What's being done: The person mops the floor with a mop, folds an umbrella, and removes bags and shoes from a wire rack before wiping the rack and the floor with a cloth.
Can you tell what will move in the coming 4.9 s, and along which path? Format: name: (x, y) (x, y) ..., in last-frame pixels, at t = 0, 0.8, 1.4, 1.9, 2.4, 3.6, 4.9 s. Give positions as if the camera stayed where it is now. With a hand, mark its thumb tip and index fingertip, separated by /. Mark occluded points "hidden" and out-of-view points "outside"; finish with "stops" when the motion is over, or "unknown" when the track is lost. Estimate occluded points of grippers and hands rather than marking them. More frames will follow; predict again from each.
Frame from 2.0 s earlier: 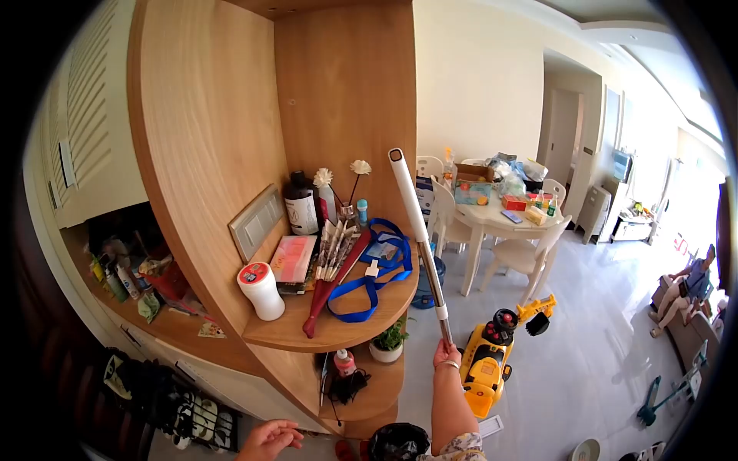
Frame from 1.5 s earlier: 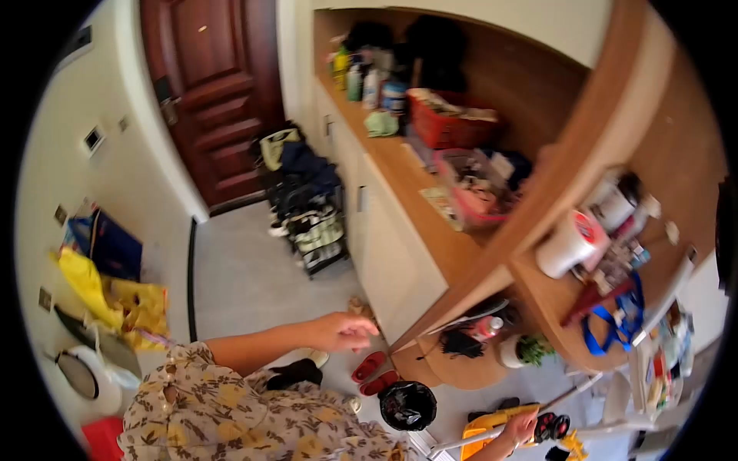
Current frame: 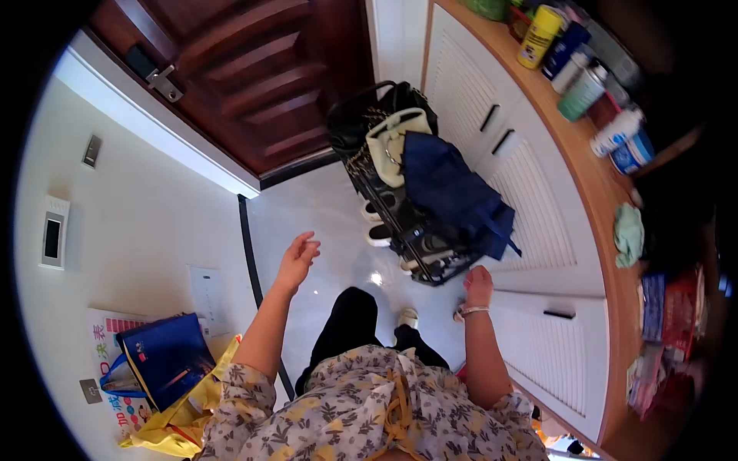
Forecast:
black wire shoe rack: (404, 202) (408, 208) (397, 199) (395, 169) (380, 134) (367, 99) (445, 51)
navy folding umbrella: (455, 194) (455, 194) (455, 194) (455, 194) (455, 194) (455, 194) (369, 101)
left hand: (315, 244)/(314, 233) (348, 99)/(343, 95) (332, 111)/(329, 117) (310, 136)/(311, 144) (318, 174)/(322, 174) (329, 175)/(332, 175) (397, 137)/(385, 140)
right hand: (475, 269)/(475, 266) (479, 256)/(471, 256) (491, 231)/(481, 236) (502, 135)/(498, 142) (430, 72)/(429, 78) (403, 56)/(404, 62) (391, 90)/(394, 79)

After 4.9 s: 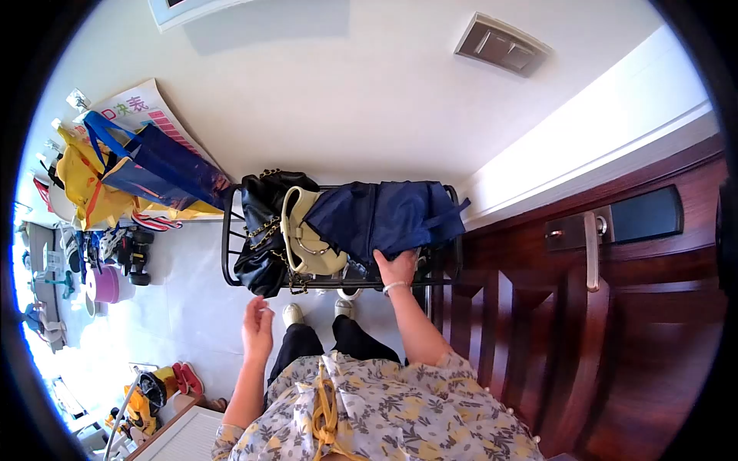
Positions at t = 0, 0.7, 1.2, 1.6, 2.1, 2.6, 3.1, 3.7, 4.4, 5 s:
navy folding umbrella: (386, 219) (364, 206) (268, 250) (268, 271) (254, 292) (258, 282) (298, 270) (320, 282) (300, 276) (230, 254)
left hand: (268, 311)/(262, 298) (229, 255)/(234, 239) (188, 300)/(218, 288) (210, 347)/(238, 330) (203, 385)/(219, 367) (241, 381)/(217, 359) (140, 372)/(118, 344) (238, 380)/(250, 374) (229, 401)/(250, 366) (196, 381)/(195, 348)
right hand: (381, 252)/(410, 244) (348, 291)/(358, 285) (203, 381)/(207, 358) (301, 450)/(302, 438) (324, 439)/(322, 418) (221, 394)/(218, 375) (255, 390)/(257, 365) (275, 373)/(249, 361) (249, 382)/(245, 365) (238, 432)/(245, 422)

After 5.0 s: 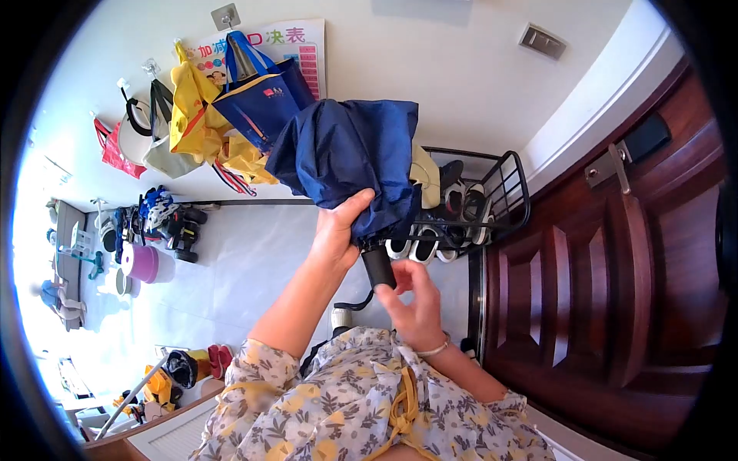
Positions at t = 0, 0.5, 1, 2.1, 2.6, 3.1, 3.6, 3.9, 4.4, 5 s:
navy folding umbrella: (349, 173) (349, 195) (361, 206) (367, 215) (398, 203) (428, 230) (433, 206) (434, 234) (401, 208) (305, 223)
left hand: (371, 195)/(367, 176) (370, 222)/(364, 201) (375, 242)/(362, 212) (368, 257)/(362, 217) (384, 254)/(374, 221) (407, 291)/(415, 244) (400, 263)/(390, 221) (392, 233)/(400, 190) (409, 241)/(402, 219) (294, 248)/(338, 220)
right hand: (387, 281)/(396, 269) (372, 299)/(382, 288) (409, 254)/(428, 234) (453, 191)/(419, 194) (394, 201)/(397, 182) (437, 204)/(423, 180) (431, 200)/(435, 183) (444, 220)/(424, 196) (396, 197)/(407, 177) (374, 255)/(363, 247)

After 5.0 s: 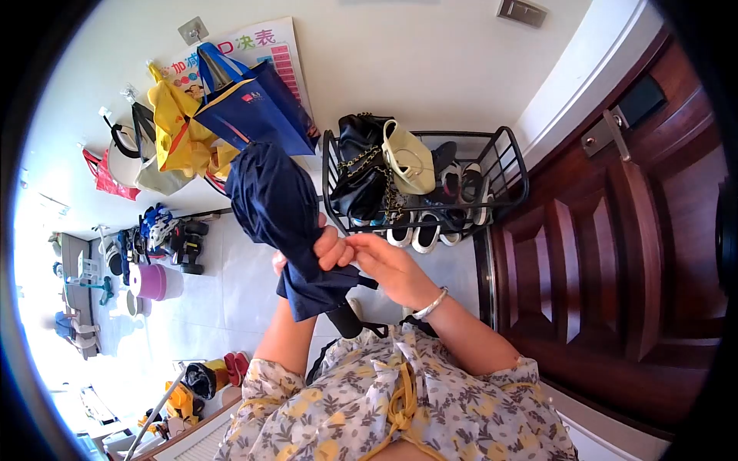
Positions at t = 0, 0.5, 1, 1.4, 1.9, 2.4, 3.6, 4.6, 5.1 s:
navy folding umbrella: (288, 228) (273, 253) (294, 247) (313, 221) (361, 205) (376, 219) (352, 226) (379, 239) (371, 240)
left hand: (279, 255)/(320, 221) (282, 251)/(301, 266) (299, 286)/(326, 244) (323, 255)/(323, 217) (345, 235)/(318, 202) (354, 265)/(333, 221) (351, 270)/(358, 233) (381, 291)/(360, 251) (378, 284)/(380, 265)
right hand: (364, 252)/(352, 244) (363, 271)/(363, 268) (375, 261)/(379, 260) (366, 253)/(371, 255) (341, 248)/(347, 229) (380, 230)/(377, 234) (403, 250)/(399, 259) (393, 275)/(397, 267) (398, 262)/(396, 258)

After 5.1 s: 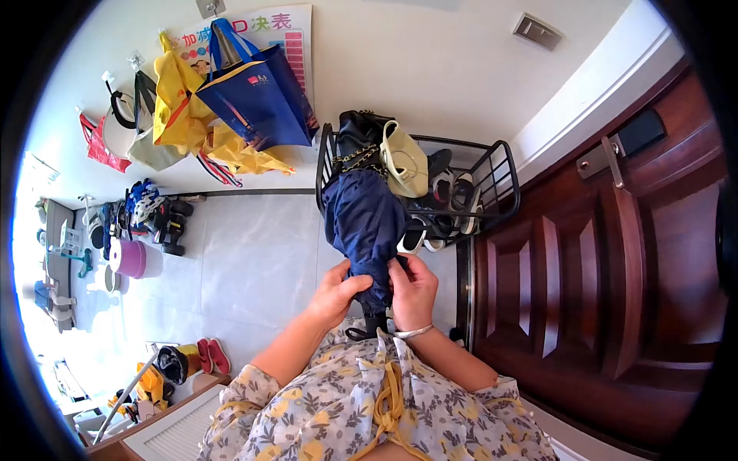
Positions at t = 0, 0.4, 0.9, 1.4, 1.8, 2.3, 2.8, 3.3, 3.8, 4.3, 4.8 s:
navy folding umbrella: (366, 236) (352, 232) (356, 215) (361, 204) (365, 211) (306, 193) (308, 199) (328, 172) (484, 166) (489, 161) (487, 154)
cream handbag with ring handles: (404, 159) (404, 159) (404, 159) (404, 159) (404, 159) (404, 159) (404, 159) (404, 159) (404, 159) (412, 154) (428, 158)
left hand: (369, 281)/(371, 263) (365, 278)/(365, 256) (364, 260)/(351, 244) (369, 249)/(340, 233) (365, 254)/(341, 236) (309, 199)/(336, 204) (317, 203)/(332, 214) (325, 204)/(339, 206) (463, 200)/(440, 195) (408, 164)/(384, 161) (416, 166)/(416, 162)
right hand: (390, 261)/(389, 257) (389, 257)/(384, 259) (390, 256)/(397, 263) (375, 250)/(379, 252) (375, 271)/(376, 266) (367, 269)/(353, 261) (349, 277)/(350, 274) (312, 276)/(317, 265) (474, 228)/(472, 224) (486, 200)/(492, 198) (484, 190)/(492, 181)

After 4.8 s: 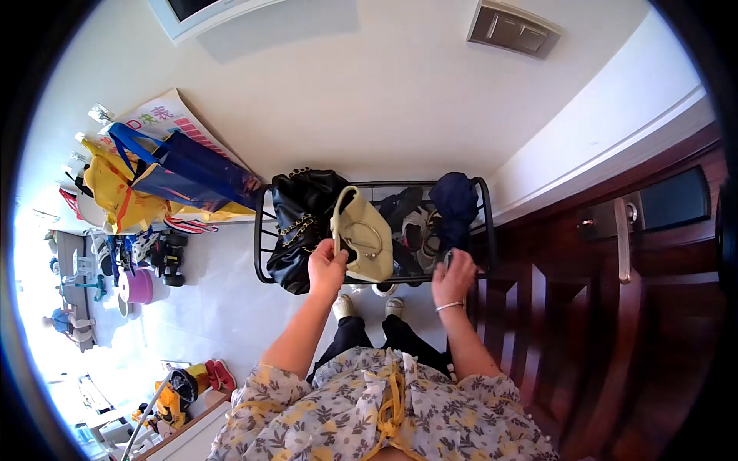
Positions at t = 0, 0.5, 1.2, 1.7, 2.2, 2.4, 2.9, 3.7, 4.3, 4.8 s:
cream handbag with ring handles: (363, 236) (393, 260) (367, 254) (387, 244) (414, 200) (419, 203) (412, 204) stops
black leather bag with gold chain: (301, 227) (301, 227) (301, 227) (301, 227) (301, 227) (301, 227) (301, 215) (303, 238) (269, 231) (249, 225)
left hand: (344, 253)/(344, 248) (364, 275)/(365, 270) (337, 289)/(335, 277) (376, 282)/(376, 275) (405, 222)/(401, 212) (414, 224)/(404, 212) (303, 265)/(288, 242) (321, 314)/(300, 270) (247, 239)/(248, 230) (194, 232)/(209, 232)
right hand: (439, 265)/(452, 252) (411, 263)/(414, 256) (434, 271)/(431, 257) (425, 258)/(425, 253) (434, 197)/(433, 197) (449, 202)/(444, 204) (421, 241)/(426, 234) (328, 251)/(325, 231) (309, 281)/(306, 262) (332, 238)/(314, 241)

